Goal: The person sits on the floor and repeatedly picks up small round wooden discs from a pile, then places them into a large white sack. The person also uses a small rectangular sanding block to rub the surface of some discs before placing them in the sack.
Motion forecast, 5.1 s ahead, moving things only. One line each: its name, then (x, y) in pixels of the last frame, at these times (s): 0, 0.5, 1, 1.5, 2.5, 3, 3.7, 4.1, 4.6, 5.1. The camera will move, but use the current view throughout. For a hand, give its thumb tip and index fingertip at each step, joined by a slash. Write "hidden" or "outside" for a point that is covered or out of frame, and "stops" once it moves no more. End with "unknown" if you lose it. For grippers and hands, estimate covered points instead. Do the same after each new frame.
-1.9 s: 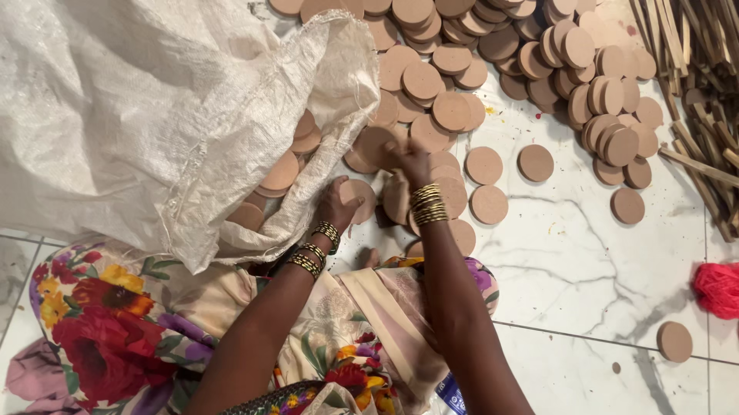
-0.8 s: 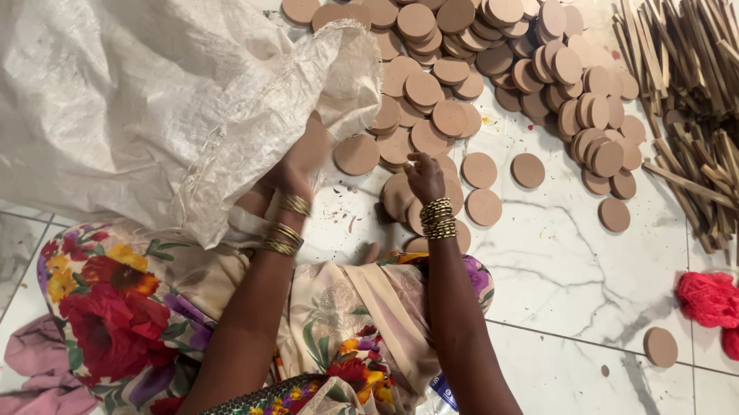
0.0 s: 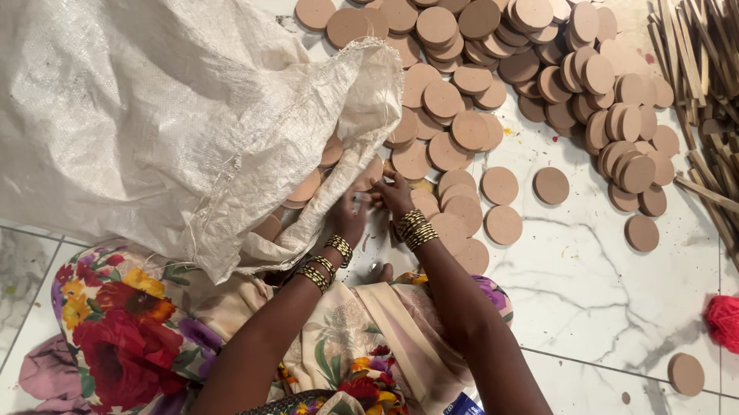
large white woven sack: (185, 133) (185, 133) (185, 133) (185, 133) (185, 133) (185, 133) (185, 133) (185, 133) (125, 110) (164, 114)
round wooden disc: (367, 174) (365, 173) (366, 185) (365, 208) (378, 220) (370, 213) (369, 211) hidden hidden hidden
round wooden disc: hidden hidden hidden hidden (446, 185) (455, 179) (419, 170) hidden hidden hidden
left hand: (369, 193)/(360, 183) (361, 183)/(345, 176) (363, 182)/(355, 181) (369, 200)/(359, 189) (374, 209)/(372, 200) (372, 200)/(371, 193) (375, 202)/(356, 197) (351, 186)/(350, 188) (149, 51)/(179, 36) (380, 208)/(386, 188)
right hand: (370, 177)/(379, 169) (375, 170)/(384, 170) (385, 181)/(377, 185) (420, 224)/(412, 178) (446, 182)/(471, 162) (464, 180)/(475, 167) (431, 168)/(442, 164) (371, 160)/(371, 147) (379, 238)/(380, 198) (369, 253)/(370, 233)

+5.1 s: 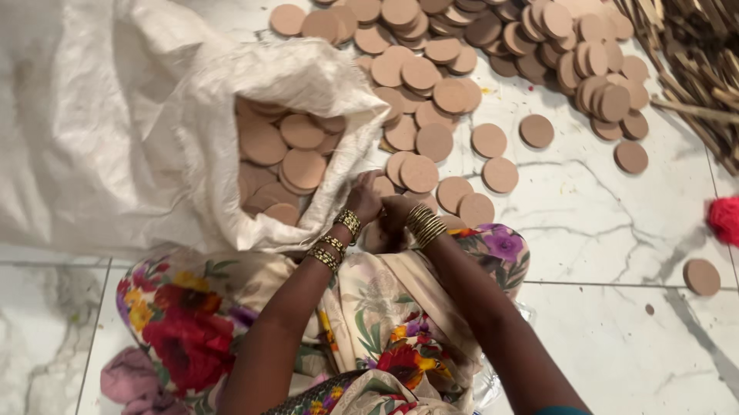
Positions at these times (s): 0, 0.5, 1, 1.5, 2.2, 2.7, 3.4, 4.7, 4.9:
round wooden disc: (382, 188) (371, 203) (381, 180) hidden hidden hidden hidden hidden hidden
round wooden disc: hidden (406, 186) (408, 177) (319, 135) hidden hidden hidden hidden hidden
round wooden disc: hidden hidden hidden hidden (415, 210) (396, 189) (394, 197) (377, 189) (376, 189)
round wooden disc: hidden hidden hidden (404, 166) (404, 166) (404, 166) (394, 186) (377, 177) (375, 179)
round wooden disc: hidden hidden hidden hidden hidden hidden (449, 197) (430, 187) (433, 169)
left hand: (384, 186)/(385, 167) (383, 197)/(365, 170) (377, 167)/(375, 159) (379, 184)/(376, 183) (404, 206)/(393, 192) (395, 199)/(379, 179) (399, 198)/(381, 183) (380, 181)/(360, 176) (377, 180)/(360, 176)
right hand: (383, 231)/(380, 213) (401, 170)/(415, 151) (416, 170)/(417, 160) (343, 128)/(340, 118) (421, 215)/(433, 190) (391, 167)/(408, 153) (423, 174)/(429, 155) (415, 183)/(434, 163) (419, 165)/(436, 145)

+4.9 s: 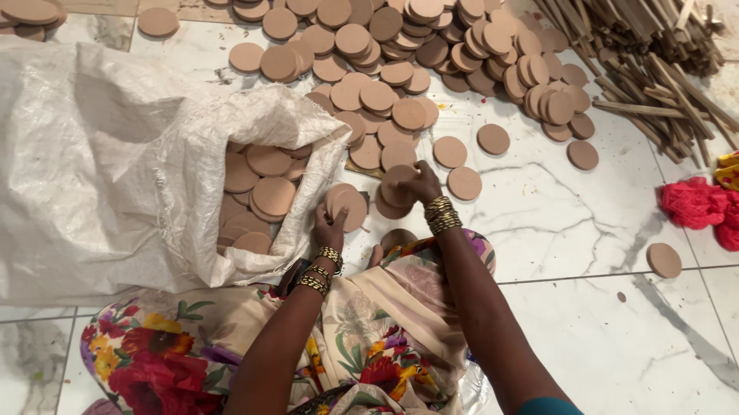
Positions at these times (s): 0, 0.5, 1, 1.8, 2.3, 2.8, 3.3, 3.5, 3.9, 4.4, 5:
large white woven sack: (148, 175) (148, 175) (148, 175) (148, 175) (148, 175) (148, 175) (148, 175) (148, 175) (148, 175) (148, 175) (130, 173)
round wooden disc: (348, 209) (366, 211) hidden hidden hidden hidden hidden hidden hidden hidden hidden
round wooden disc: (342, 198) (360, 216) hidden hidden hidden hidden hidden hidden hidden hidden hidden
round wooden disc: (401, 184) (380, 193) (273, 149) hidden hidden hidden hidden hidden hidden hidden hidden
round wooden disc: (398, 241) (398, 241) (386, 227) (365, 204) (347, 219) (348, 220) (348, 220) (349, 219) (347, 218) (325, 200) hidden
round wooden disc: (464, 182) (464, 182) (464, 182) (464, 182) (460, 180) (449, 152) (435, 152) (402, 155) (384, 169) (328, 192) hidden
round wooden disc: (449, 151) (449, 151) (449, 151) (449, 151) (449, 151) (449, 147) (435, 156) (402, 159) (382, 175) (327, 195) hidden
round wooden disc: (398, 157) (398, 157) (398, 157) (398, 157) (398, 157) (398, 157) (398, 157) (392, 159) (383, 163) (327, 189) hidden
left hand: (347, 200)/(331, 198) (343, 191)/(360, 200) (352, 202)/(354, 204) (359, 203)/(361, 202) (354, 219)/(350, 220) (353, 224)/(348, 223) (352, 223)/(348, 221) (353, 221)/(349, 219) (342, 206)/(344, 214) (320, 194)/(324, 188) (118, 155)/(112, 147)
right hand: (386, 181)/(402, 161) (376, 187)/(384, 173) (304, 149)/(298, 132) (353, 226)/(366, 177) (438, 186)/(475, 159) (426, 160)/(466, 135) (423, 143)/(435, 135) (392, 143)/(402, 137) (372, 161)/(389, 141) (382, 165)/(375, 163) (352, 198)/(348, 180)

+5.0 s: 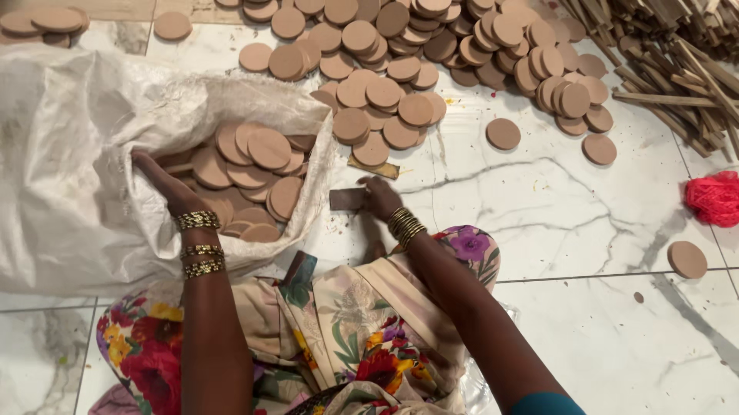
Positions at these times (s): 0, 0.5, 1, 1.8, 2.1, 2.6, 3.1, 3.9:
large white woven sack: (144, 171) (155, 170) (169, 175) stops
dark rectangular sanding block: (348, 199) (347, 210) (352, 210) (444, 168) (480, 151) stops
left hand: (131, 154)/(128, 146) (286, 123)/(278, 114) (325, 180)/(329, 153) (286, 181)/(284, 176) (363, 213)/(364, 189) (359, 250)/(360, 206) stops
right hand: (358, 195)/(355, 177) (349, 229)/(347, 200) (355, 218)/(358, 204) (442, 160)/(452, 138) (404, 151)/(421, 135) (420, 110)/(424, 122) (409, 102)/(406, 115) (428, 99)/(424, 107)

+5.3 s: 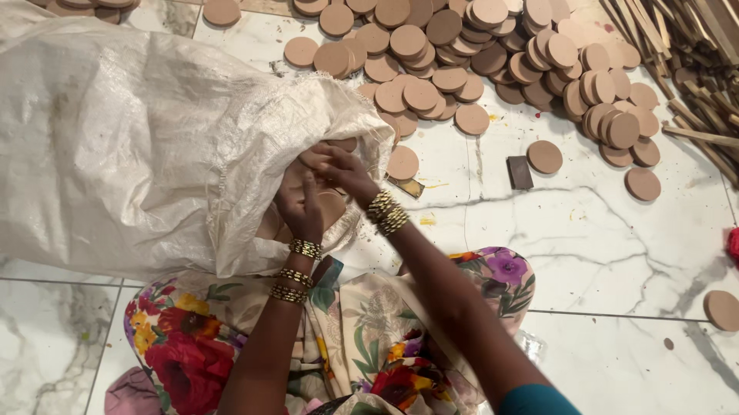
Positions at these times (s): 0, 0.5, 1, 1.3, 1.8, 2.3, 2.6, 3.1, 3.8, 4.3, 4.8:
round wooden disc: (401, 163) (401, 163) (396, 167) (393, 167) (413, 160) (405, 171) (404, 185) (402, 195) (427, 174) (342, 172) hidden
round wooden disc: hidden hidden hidden (378, 135) (379, 156) (399, 169) hidden hidden hidden hidden hidden
left hand: (308, 174)/(294, 164) (402, 201)/(396, 185) (399, 144)/(399, 134) (396, 154)/(373, 108) (398, 176)/(370, 142) (412, 195)/(389, 150) (402, 195)/(374, 139) (363, 174)/(353, 162) (395, 233)/(398, 208) (394, 231)/(390, 205) (394, 210)/(377, 180)
right hand: (320, 164)/(313, 152) (417, 173)/(417, 163) (390, 170)/(404, 145) (386, 180)/(409, 148) (420, 154)/(418, 160) (424, 153)/(421, 151) (410, 177)/(416, 156) (401, 196)/(414, 174) (431, 160)/(446, 150) (369, 151)/(364, 133) (521, 150)/(550, 143)

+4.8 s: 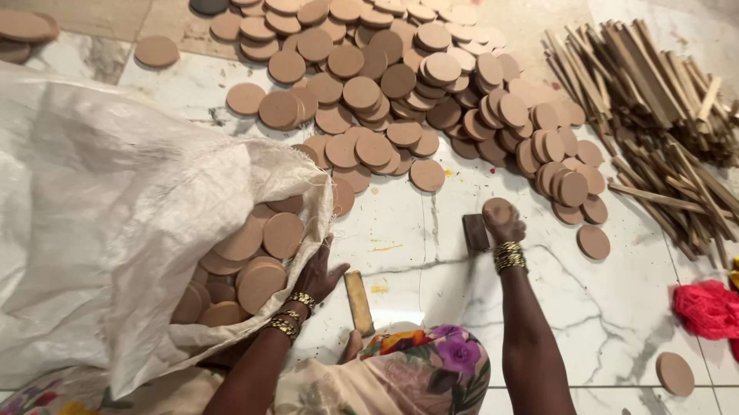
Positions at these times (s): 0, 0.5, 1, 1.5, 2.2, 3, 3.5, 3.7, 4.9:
long yellowish sanding block: (359, 303) (359, 303) (359, 303) (359, 303) (359, 303) (350, 319) (342, 328) stops
round wooden disc: (498, 212) (414, 218) (414, 218) hidden hidden hidden hidden hidden hidden
round wooden disc: (404, 131) (404, 131) (399, 150) (393, 162) (397, 164) hidden hidden hidden hidden
round wooden disc: (424, 142) (424, 142) (418, 142) (418, 143) (419, 144) (428, 182) (425, 182) (419, 192) (411, 213)
round wooden disc: (373, 149) (373, 149) (368, 163) hidden hidden hidden hidden hidden hidden
round wooden disc: hidden hidden hidden (363, 145) (363, 145) (366, 185) (381, 215) stops
left hand: (348, 266)/(330, 233) (346, 276)/(327, 242) (351, 277)/(330, 242) (353, 276)/(332, 241) (356, 278)/(334, 243) (356, 274)/(334, 250) (354, 272)/(333, 236) (354, 271)/(334, 237) (352, 277)/(335, 245)
right hand: (478, 203)/(505, 196) (419, 164)/(436, 155) (390, 169)/(406, 147) (317, 155)/(304, 136) (401, 157)/(409, 146) (345, 201)/(357, 183) (407, 188)/(434, 154) (410, 189)/(426, 166) (409, 212)/(428, 195)

